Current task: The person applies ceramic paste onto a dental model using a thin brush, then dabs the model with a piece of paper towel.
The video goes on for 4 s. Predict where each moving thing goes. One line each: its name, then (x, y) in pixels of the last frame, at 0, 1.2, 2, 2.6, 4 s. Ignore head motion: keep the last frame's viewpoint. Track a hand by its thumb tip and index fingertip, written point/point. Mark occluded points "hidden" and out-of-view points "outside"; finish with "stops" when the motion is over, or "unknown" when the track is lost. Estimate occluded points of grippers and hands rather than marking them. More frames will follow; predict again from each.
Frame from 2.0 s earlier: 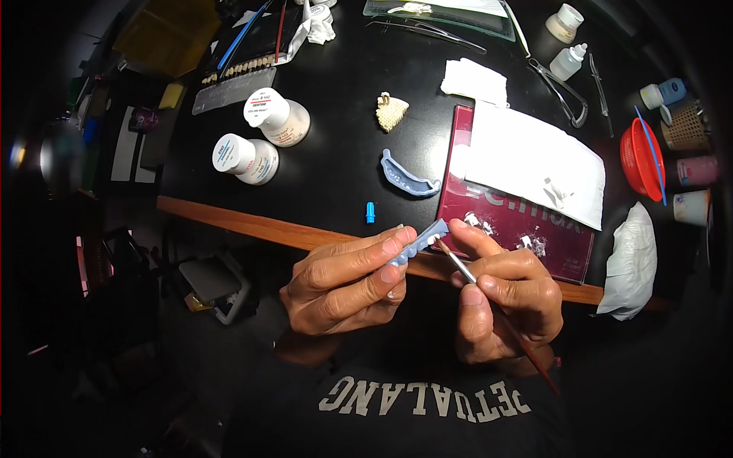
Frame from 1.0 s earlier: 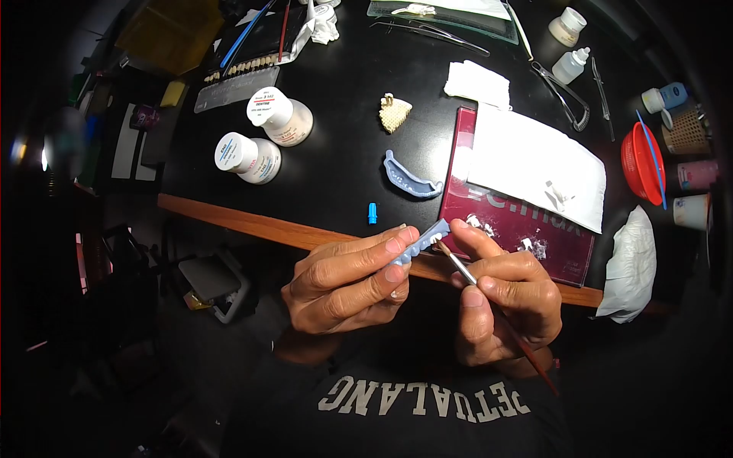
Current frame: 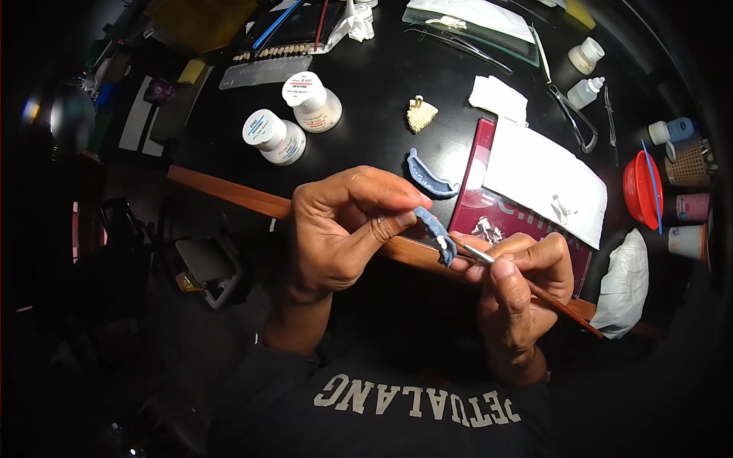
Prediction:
blue dental model with white ceramic tooth: (436, 232) (436, 240) (436, 240) (436, 243) (496, 207)
thin brush with red-brown handle: (528, 284) (524, 288) (521, 291) (519, 293) (542, 297)
left hand: (408, 216)/(409, 205) (415, 221)/(417, 210) (412, 221)/(416, 209) (413, 226)/(414, 214) (473, 244)/(506, 156)
right hand: (504, 253)/(517, 265) (502, 261)/(514, 268) (498, 267)/(511, 271) (492, 271)/(508, 272) (516, 274)/(523, 252)

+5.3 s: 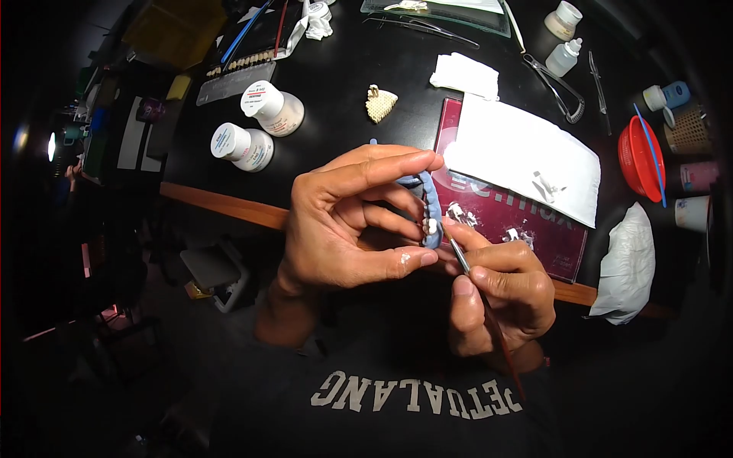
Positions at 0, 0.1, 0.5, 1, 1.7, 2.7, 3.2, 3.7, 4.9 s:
blue dental model with white ceramic tooth: (433, 210) (432, 209) (431, 207) (430, 205) (427, 210) (425, 210) (425, 212) (423, 239) (408, 233)
thin brush with red-brown handle: (486, 307) (485, 306) (477, 304) (473, 304) (499, 296) (488, 298) (492, 297) (486, 310) (464, 315)
left hand: (424, 251)/(434, 156) (421, 251)/(429, 152) (419, 253)/(425, 150) (421, 255)/(422, 152) (412, 253)/(430, 156) (413, 257)/(432, 159) (409, 255)/(429, 160) (391, 277)/(434, 137) (370, 265)/(433, 138)
right hand: (455, 277)/(477, 273) (453, 276)/(474, 272) (446, 276)/(468, 274) (442, 274)/(464, 271) (473, 272)/(484, 266) (461, 272)/(470, 269) (469, 273)/(481, 264) (456, 292)/(471, 284) (438, 291)/(440, 294)

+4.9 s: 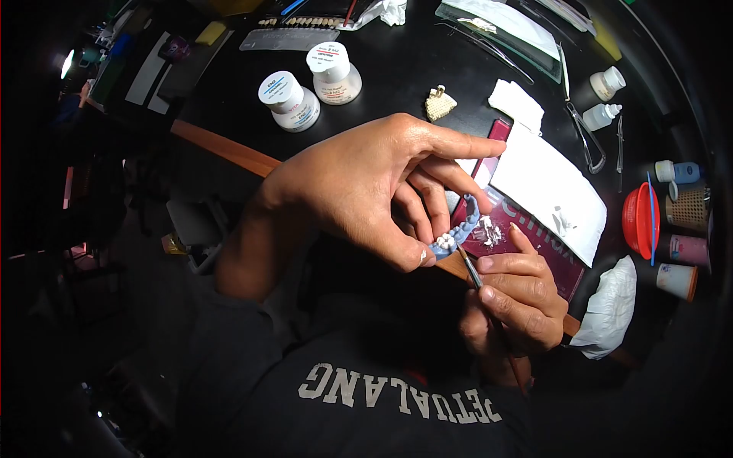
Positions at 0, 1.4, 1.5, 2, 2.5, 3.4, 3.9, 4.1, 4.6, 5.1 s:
blue dental model with white ceramic tooth: (460, 231) (458, 231) (458, 231) (458, 230) (454, 229) (454, 228) (461, 216) (465, 210) (467, 208) (459, 210)
thin brush with red-brown handle: (493, 317) (484, 317) (483, 317) (482, 317) (487, 319) (483, 317) (508, 319) (513, 311) (509, 301) (498, 303)
left hand: (422, 254)/(497, 152) (420, 254)/(494, 158) (420, 254)/(495, 159) (420, 254)/(495, 159) (416, 252)/(487, 160) (417, 250)/(490, 161) (420, 251)/(485, 142) (436, 245)/(474, 131) (453, 244)/(470, 153) (450, 248)/(459, 154)
right hand: (467, 292)/(478, 294) (463, 291)/(469, 294) (463, 290)/(467, 292) (463, 292)/(466, 294) (465, 290)/(471, 289) (465, 288)/(466, 289) (482, 295)/(501, 294) (487, 291)/(514, 284) (480, 262)/(503, 251) (460, 266)/(489, 252)

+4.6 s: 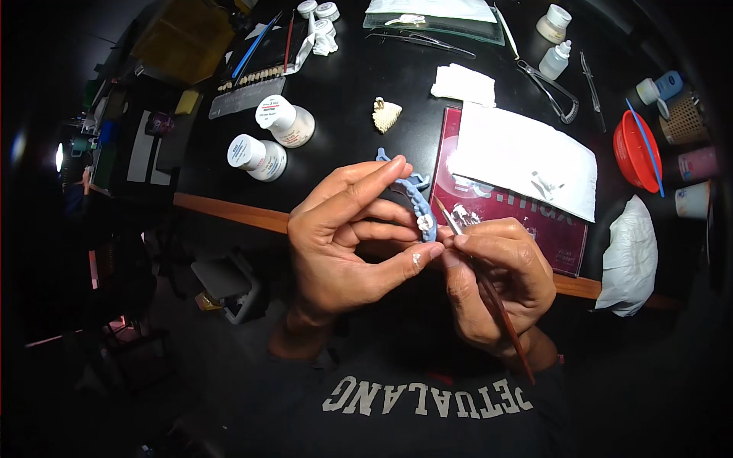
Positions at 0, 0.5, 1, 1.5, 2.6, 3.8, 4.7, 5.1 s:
blue dental model with white ceramic tooth: (420, 207) (410, 212) (410, 212) (408, 213) (409, 214) (404, 208) stops
thin brush with red-brown handle: (486, 285) (473, 290) (478, 283) (483, 273) (462, 285) (675, 181) (666, 272) (481, 266)
left hand: (422, 244)/(404, 156) (417, 248)/(394, 161) (392, 219)/(385, 177) (389, 224)/(376, 208) (404, 241)/(388, 231) (387, 229)/(372, 227) (393, 230)/(378, 227) (390, 232)/(373, 235)
right hand: (448, 254)/(462, 238) (429, 263)/(445, 244) (439, 255)/(455, 239) (453, 242)/(463, 228) (432, 264)/(448, 254) (656, 166)/(654, 164) (680, 281)/(674, 266) (458, 248)/(475, 236)

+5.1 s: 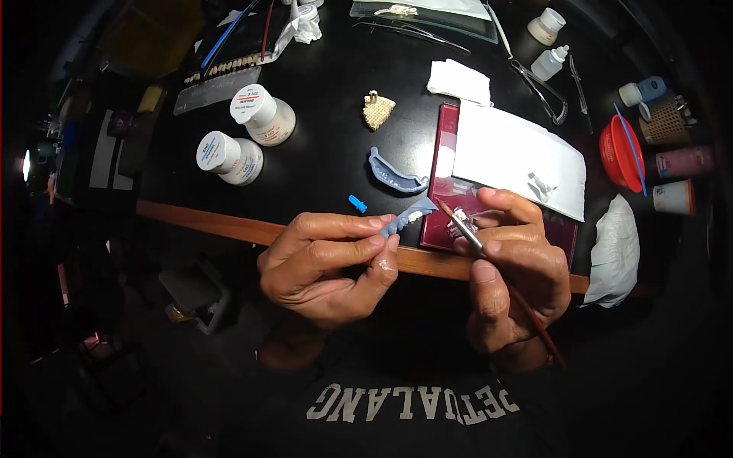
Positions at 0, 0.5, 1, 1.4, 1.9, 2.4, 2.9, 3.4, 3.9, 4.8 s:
thin brush with red-brown handle: (502, 278) (487, 283) (482, 288) (479, 286) (471, 291) (469, 292) (466, 293) (457, 293) (453, 293) (451, 301)
right hand: (474, 259)/(497, 248) (457, 262)/(480, 250) (439, 264)/(470, 257) (436, 267)/(464, 258) (433, 269)/(459, 260) (430, 270)/(456, 260) (426, 271)/(451, 262) (424, 270)/(444, 260) (419, 268)/(439, 262) (417, 269)/(437, 264)

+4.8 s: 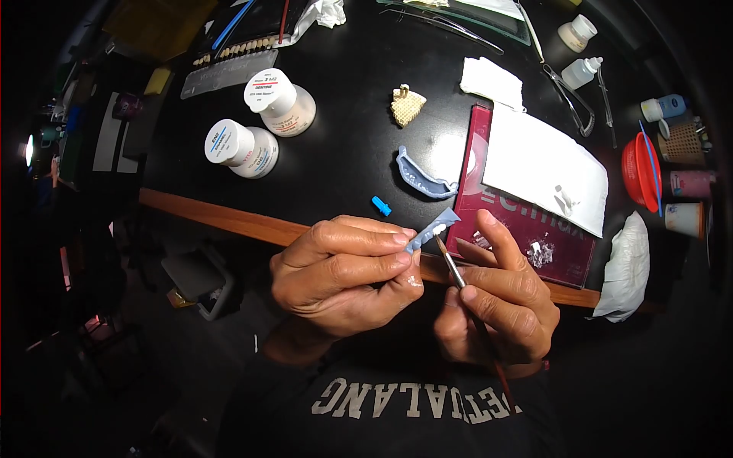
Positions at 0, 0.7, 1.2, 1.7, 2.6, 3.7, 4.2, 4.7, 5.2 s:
blue dental model with white ceramic tooth: (433, 229) (437, 219) (433, 218) (417, 220) (475, 224) (465, 239) (459, 234) stops
thin brush with red-brown handle: (478, 321) (517, 303) (509, 310) (502, 320) (603, 250) (592, 233) (587, 234) (580, 231) (580, 231)
small crumpled piece of paper towel: (567, 198) (567, 198) (567, 198) (567, 198) (575, 198) (511, 208) (501, 218) (492, 220) (491, 219)
left hand: (420, 258)/(402, 261) (411, 243)/(390, 248) (409, 242)/(394, 235) (397, 226)/(396, 214) (437, 227)/(446, 211) (436, 238)/(437, 221) stops
right hand: (444, 284)/(469, 282) (499, 272)/(517, 267) (481, 272)/(502, 267) (481, 280)/(500, 274) (586, 207)/(595, 200) (538, 210)/(556, 194) (530, 217)/(545, 199) (516, 217)/(536, 199) (518, 217)/(536, 199)

